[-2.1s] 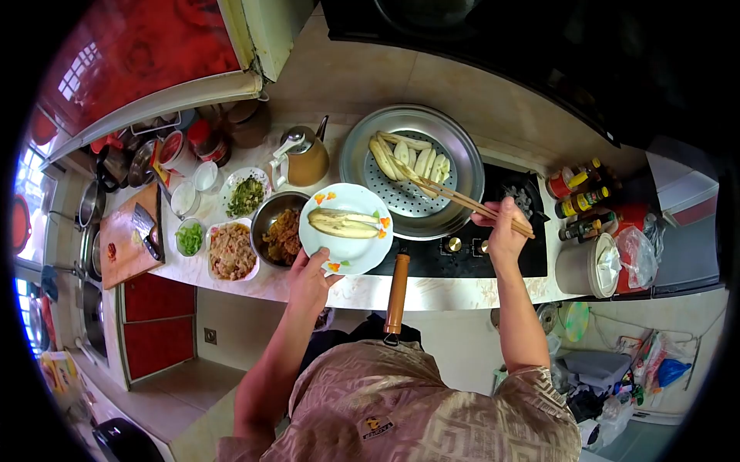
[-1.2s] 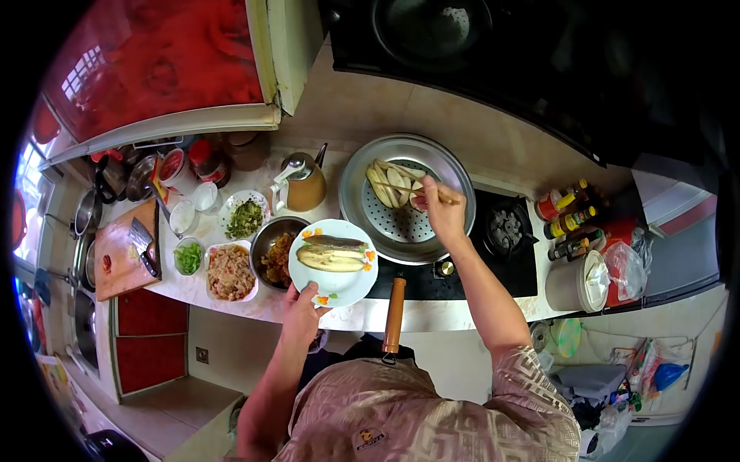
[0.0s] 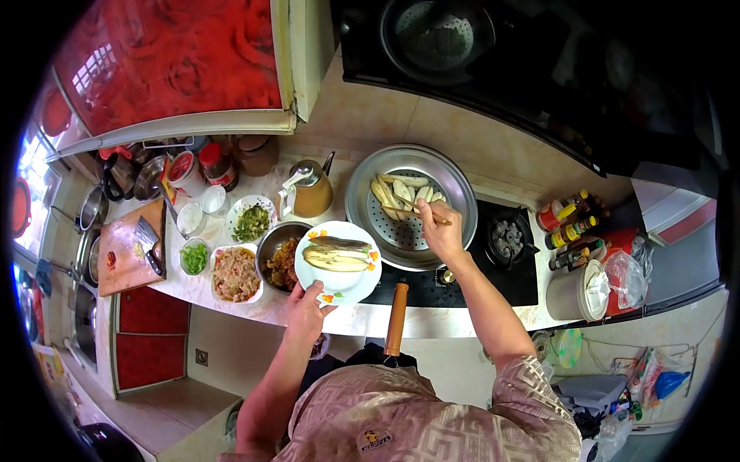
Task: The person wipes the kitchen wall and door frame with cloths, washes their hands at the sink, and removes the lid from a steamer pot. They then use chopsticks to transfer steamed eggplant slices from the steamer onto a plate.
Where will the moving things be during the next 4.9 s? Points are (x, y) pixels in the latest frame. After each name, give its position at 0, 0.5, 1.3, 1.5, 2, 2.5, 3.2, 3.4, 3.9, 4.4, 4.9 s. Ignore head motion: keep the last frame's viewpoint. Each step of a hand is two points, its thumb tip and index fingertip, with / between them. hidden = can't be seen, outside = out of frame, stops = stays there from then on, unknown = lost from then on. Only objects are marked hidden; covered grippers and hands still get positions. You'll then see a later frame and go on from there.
white plate with orange flowers: (338, 263) (334, 261) (346, 253) (339, 259) (336, 265) (335, 262) (328, 270) (327, 272) (324, 273) (325, 272) (330, 255)
pair of wooden chopsticks: (416, 215) (444, 206) (457, 216) (439, 232) (420, 228) (425, 206) (421, 214) (422, 214) (417, 215) (420, 200) (439, 193)
long steamed eggplant slice with dark skin: (338, 255) (334, 252) (346, 244) (338, 250) (335, 257) (335, 254) (327, 263) (325, 265) (323, 266) (324, 265) (330, 246)
long steamed eggplant slice: (387, 200) (393, 201) (396, 221) (397, 222) (391, 219) (381, 228) (379, 227) (379, 229) (386, 221) (376, 213) (389, 187)
left hand: (319, 284)/(317, 270) (316, 282)/(314, 267) (326, 271)/(324, 259) (320, 277)/(317, 266) (318, 285)/(315, 273) (316, 281)/(313, 269) (309, 291)/(307, 280) (308, 292)/(306, 282) (307, 294)/(305, 284) (308, 294)/(305, 284) (312, 275)/(309, 261)
right hand: (420, 203)/(422, 212) (477, 192)/(460, 203) (477, 205)/(462, 214) (444, 228)/(440, 226) (417, 225)/(421, 226) (459, 183)/(446, 199) (446, 196)/(433, 210) (442, 194)/(430, 208) (417, 211)/(420, 217) (449, 183)/(435, 196) (471, 189)/(456, 194)

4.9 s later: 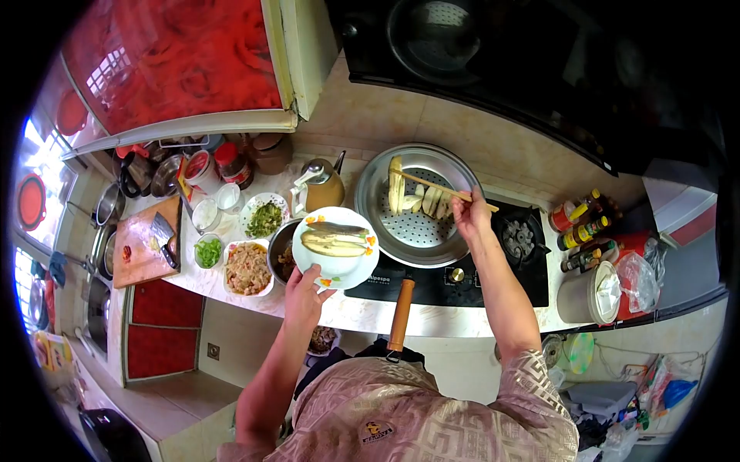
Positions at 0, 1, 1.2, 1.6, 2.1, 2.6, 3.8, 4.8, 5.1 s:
white plate with orange flowers: (335, 248) (366, 235) (345, 245) (337, 260) (340, 254) (364, 252) (372, 263) stops
pair of wooden chopsticks: (445, 191) (463, 236) (478, 223) (453, 212) (444, 216) (427, 283) (442, 276) (465, 257) (478, 254)
long steamed eggplant slice with dark skin: (335, 240) (363, 243) (340, 252) (334, 266) (337, 260) (357, 262) (365, 272) stops
long steamed eggplant slice: (397, 185) (369, 228) (343, 238) (336, 254) (339, 248) (360, 250) (369, 260) stops
short steamed eggplant piece: (410, 201) (410, 201) (410, 201) (406, 200) (400, 202) (363, 231) (369, 234) (378, 238) (380, 241)
left hand: (316, 268)/(315, 255) (325, 248)/(339, 240) (308, 261)/(321, 251) (302, 275)/(315, 266) (305, 268)/(318, 260) (326, 264)/(339, 256) (333, 273)/(349, 266) stops
right hand: (478, 186)/(462, 191) (491, 215)/(473, 228) (501, 210)/(481, 218) (474, 197)/(456, 207) (463, 205)/(451, 215) (429, 297)/(436, 286) (445, 298)/(447, 279) (511, 248)/(486, 256) (518, 252)/(496, 254)

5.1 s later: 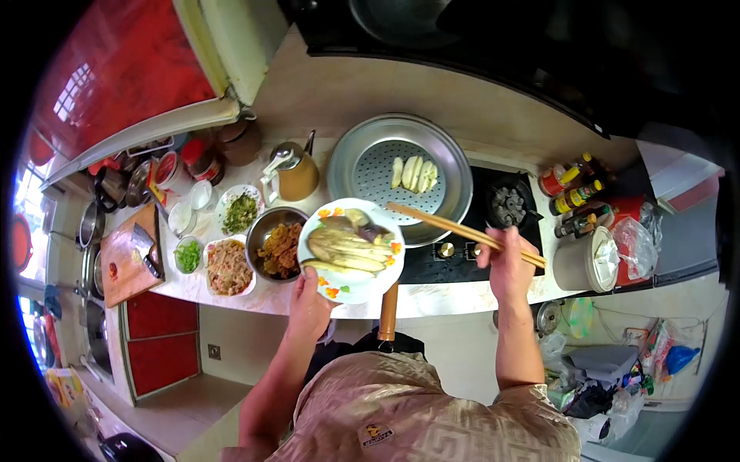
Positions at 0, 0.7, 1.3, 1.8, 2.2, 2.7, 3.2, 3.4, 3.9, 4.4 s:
white plate with orange flowers: (351, 251) (340, 263) (339, 263) (337, 254) (338, 243) (336, 249) (335, 235) (337, 231) (351, 229) (330, 241)
pair of wooden chopsticks: (467, 233) (457, 200) (452, 193) (462, 194) (465, 197) (439, 196) (462, 190) (465, 184) (442, 213) (447, 183)
long steamed eggplant slice with dark skin: (345, 260) (334, 273) (333, 273) (330, 263) (331, 252) (330, 259) (329, 244) (332, 240) (343, 240) (325, 253)
long steamed eggplant slice: (348, 247) (337, 260) (336, 261) (333, 251) (336, 240) (334, 246) (332, 231) (335, 227) (343, 230) (323, 243)
short steamed eggplant piece: (360, 223) (354, 239) (352, 240) (346, 228) (344, 216) (343, 223) (340, 209) (343, 205) (348, 213) (353, 221)
bunch of short steamed eggplant strips: (420, 174) (421, 174) (423, 174) (408, 170) (413, 177) (413, 176) (425, 174) (420, 165) (354, 217) (334, 226)
left hand: (309, 267)/(325, 255) (301, 281)/(316, 271) (299, 281)/(314, 271) (297, 273)/(311, 262) (299, 260)/(311, 248) (298, 268)/(310, 257) (297, 251)/(309, 242) (300, 246)/(313, 238) (311, 243)/(326, 235) (292, 259)/(307, 246)
right hand: (513, 229)/(487, 231) (467, 193)/(456, 202) (457, 182)/(457, 196) (492, 189)/(474, 194) (495, 190)/(476, 195) (459, 184)/(444, 198) (490, 178)/(470, 189) (500, 175)/(478, 183) (472, 181)/(455, 206) (464, 168)/(451, 185)

